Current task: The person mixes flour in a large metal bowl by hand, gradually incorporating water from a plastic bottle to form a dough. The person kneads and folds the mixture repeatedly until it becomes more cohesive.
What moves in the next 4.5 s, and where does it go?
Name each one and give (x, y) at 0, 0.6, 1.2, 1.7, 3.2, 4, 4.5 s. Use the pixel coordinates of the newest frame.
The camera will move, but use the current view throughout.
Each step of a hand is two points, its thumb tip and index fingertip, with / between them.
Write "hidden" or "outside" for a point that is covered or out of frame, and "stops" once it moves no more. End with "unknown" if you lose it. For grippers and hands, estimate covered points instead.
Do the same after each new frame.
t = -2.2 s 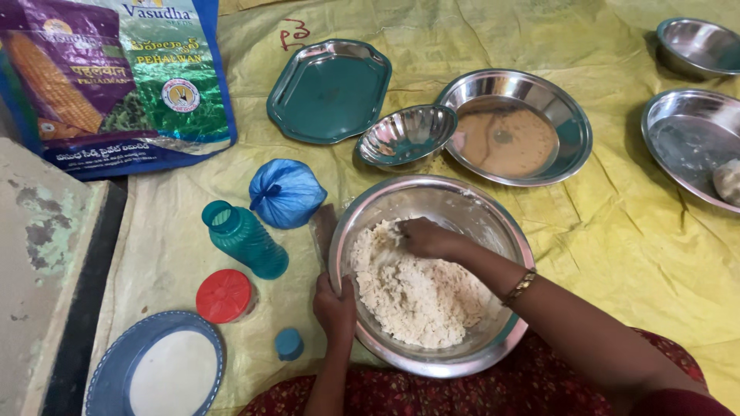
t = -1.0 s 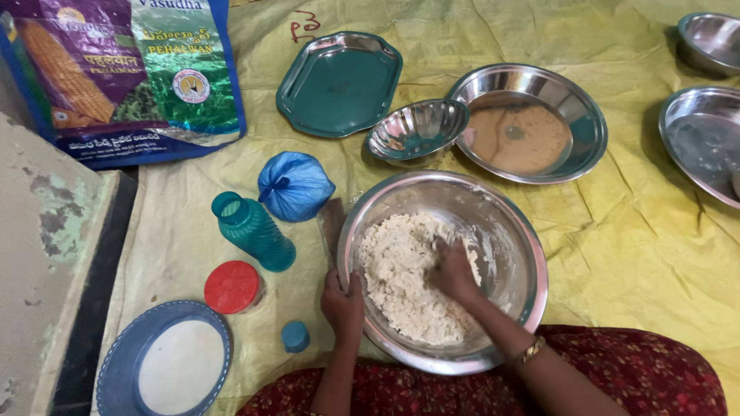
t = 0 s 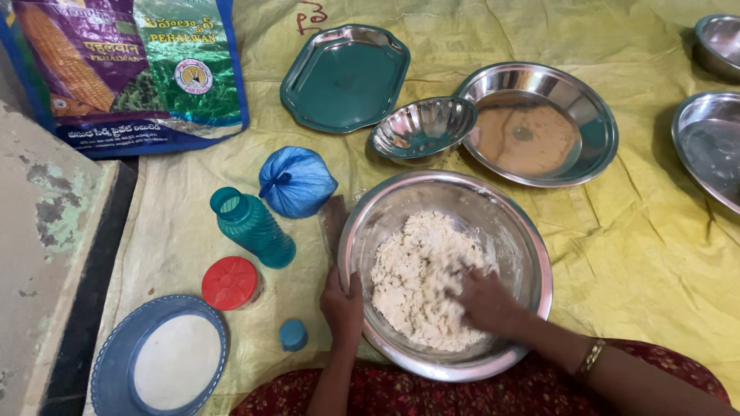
right hand: (463, 322)/(443, 291) (385, 245)/(382, 225) (449, 353)/(424, 335) (463, 291)/(431, 275) (447, 236)/(449, 221) (452, 337)/(425, 314) (419, 238)/(418, 226)

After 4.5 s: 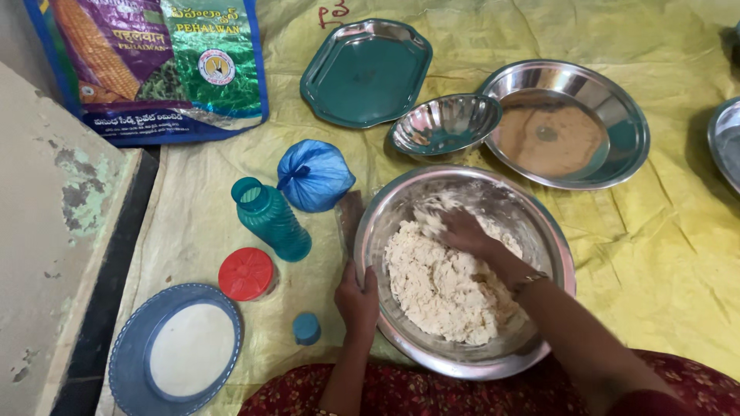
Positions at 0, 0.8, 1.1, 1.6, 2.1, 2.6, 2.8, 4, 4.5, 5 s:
crumbly flour dough: (449, 277) (459, 277) (455, 278) (460, 272) (468, 284) (451, 279) (451, 282) (460, 270) (458, 276) (454, 276)
right hand: (441, 239)/(440, 226) (482, 324)/(455, 290) (472, 258)/(464, 226) (403, 278)/(391, 251) (491, 339)/(457, 321) (454, 256)/(456, 204) (455, 254)/(454, 207) (417, 316)/(393, 283) (491, 315)/(454, 299) (490, 318)/(501, 273)

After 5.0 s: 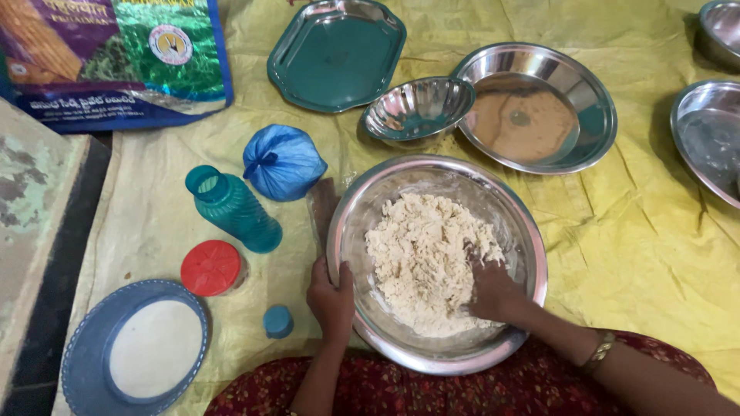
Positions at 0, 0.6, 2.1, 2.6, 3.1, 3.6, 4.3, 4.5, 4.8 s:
crumbly flour dough: (431, 263) (427, 260) (419, 252) (418, 252) (418, 246) (421, 250) (422, 251) (421, 247) (423, 254)
right hand: (467, 304)/(478, 259) (436, 254)/(457, 210) (422, 296)/(448, 256) (419, 250)/(406, 219) (450, 322)/(431, 320) (486, 231)/(477, 221) (393, 244)/(412, 234) (388, 291)/(377, 255) (451, 329)/(429, 319)

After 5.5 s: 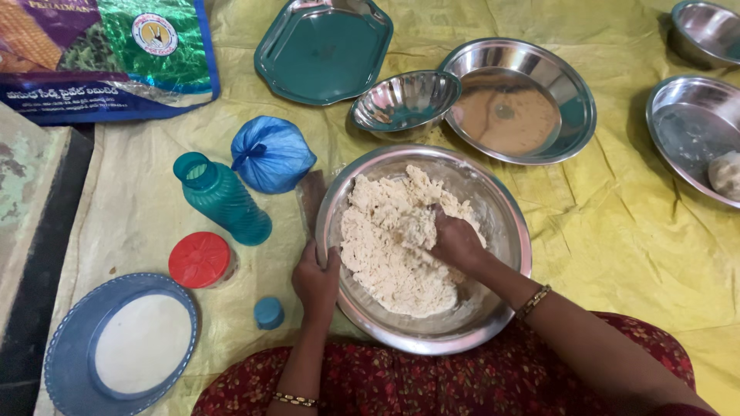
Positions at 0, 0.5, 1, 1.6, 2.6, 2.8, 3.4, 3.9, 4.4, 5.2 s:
crumbly flour dough: (407, 242) (406, 246) (410, 247) (420, 246) (421, 260) (423, 255) (436, 253) (436, 260) (431, 249) (423, 255)
left hand: (334, 250)/(316, 239) (334, 251)/(318, 239) (337, 247)/(322, 237) (331, 245)/(326, 240) (339, 248)/(326, 240) (340, 247)/(322, 237) (341, 248)/(330, 238) (349, 253)/(328, 244) (342, 249)/(326, 240) (348, 258)/(324, 248)
right hand: (437, 250)/(439, 207) (453, 234)/(446, 222) (437, 204)/(435, 189) (401, 313)/(384, 286) (450, 237)/(451, 220) (431, 212)/(434, 198) (414, 324)/(394, 303) (456, 255)/(456, 235) (374, 281)/(357, 243) (428, 244)/(431, 219)

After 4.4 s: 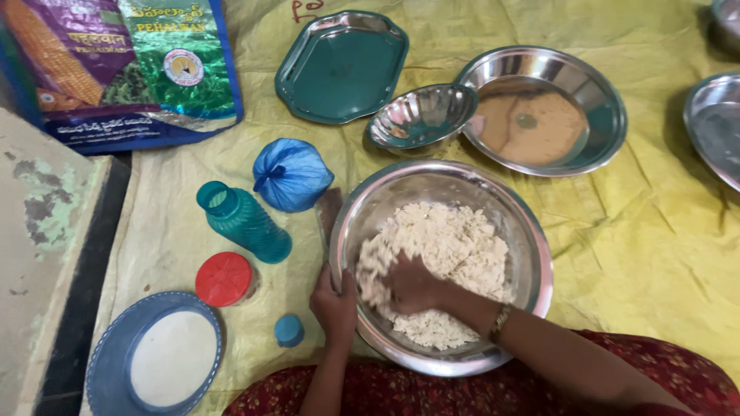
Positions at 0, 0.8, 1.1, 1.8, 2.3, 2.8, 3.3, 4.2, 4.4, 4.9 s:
crumbly flour dough: (439, 268) (434, 272) (431, 268) (430, 270) (432, 269) (421, 264) (424, 261) stops
right hand: (382, 301)/(364, 262) (439, 261)/(441, 235) (416, 255)/(418, 224) (435, 256)/(441, 247) (466, 259)/(469, 229) (442, 311)/(459, 256) (431, 239)/(440, 204) (471, 264)/(455, 225) (456, 255)/(452, 219) (387, 245)/(386, 206)

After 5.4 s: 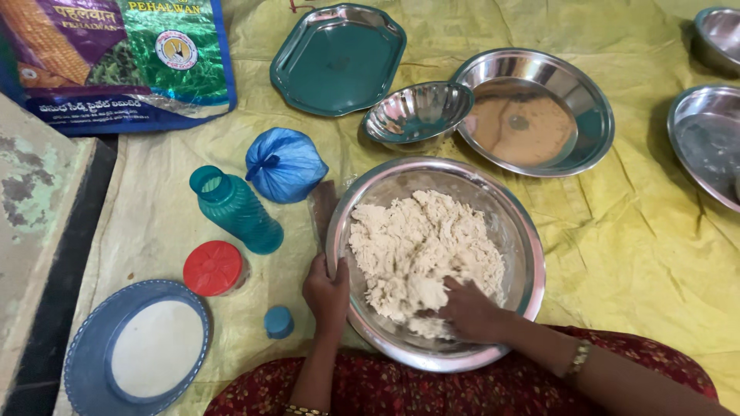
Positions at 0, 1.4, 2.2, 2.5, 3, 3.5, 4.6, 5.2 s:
crumbly flour dough: (424, 257) (416, 257) (430, 258) (429, 263) (431, 266) (436, 270) (430, 260) (422, 267)
right hand: (447, 326)/(420, 315) (444, 234)/(448, 217) (443, 319)/(414, 320) (476, 264)/(474, 259) (355, 278)/(354, 248) (488, 302)/(490, 295) (477, 298)/(453, 291) (403, 233)/(418, 221)

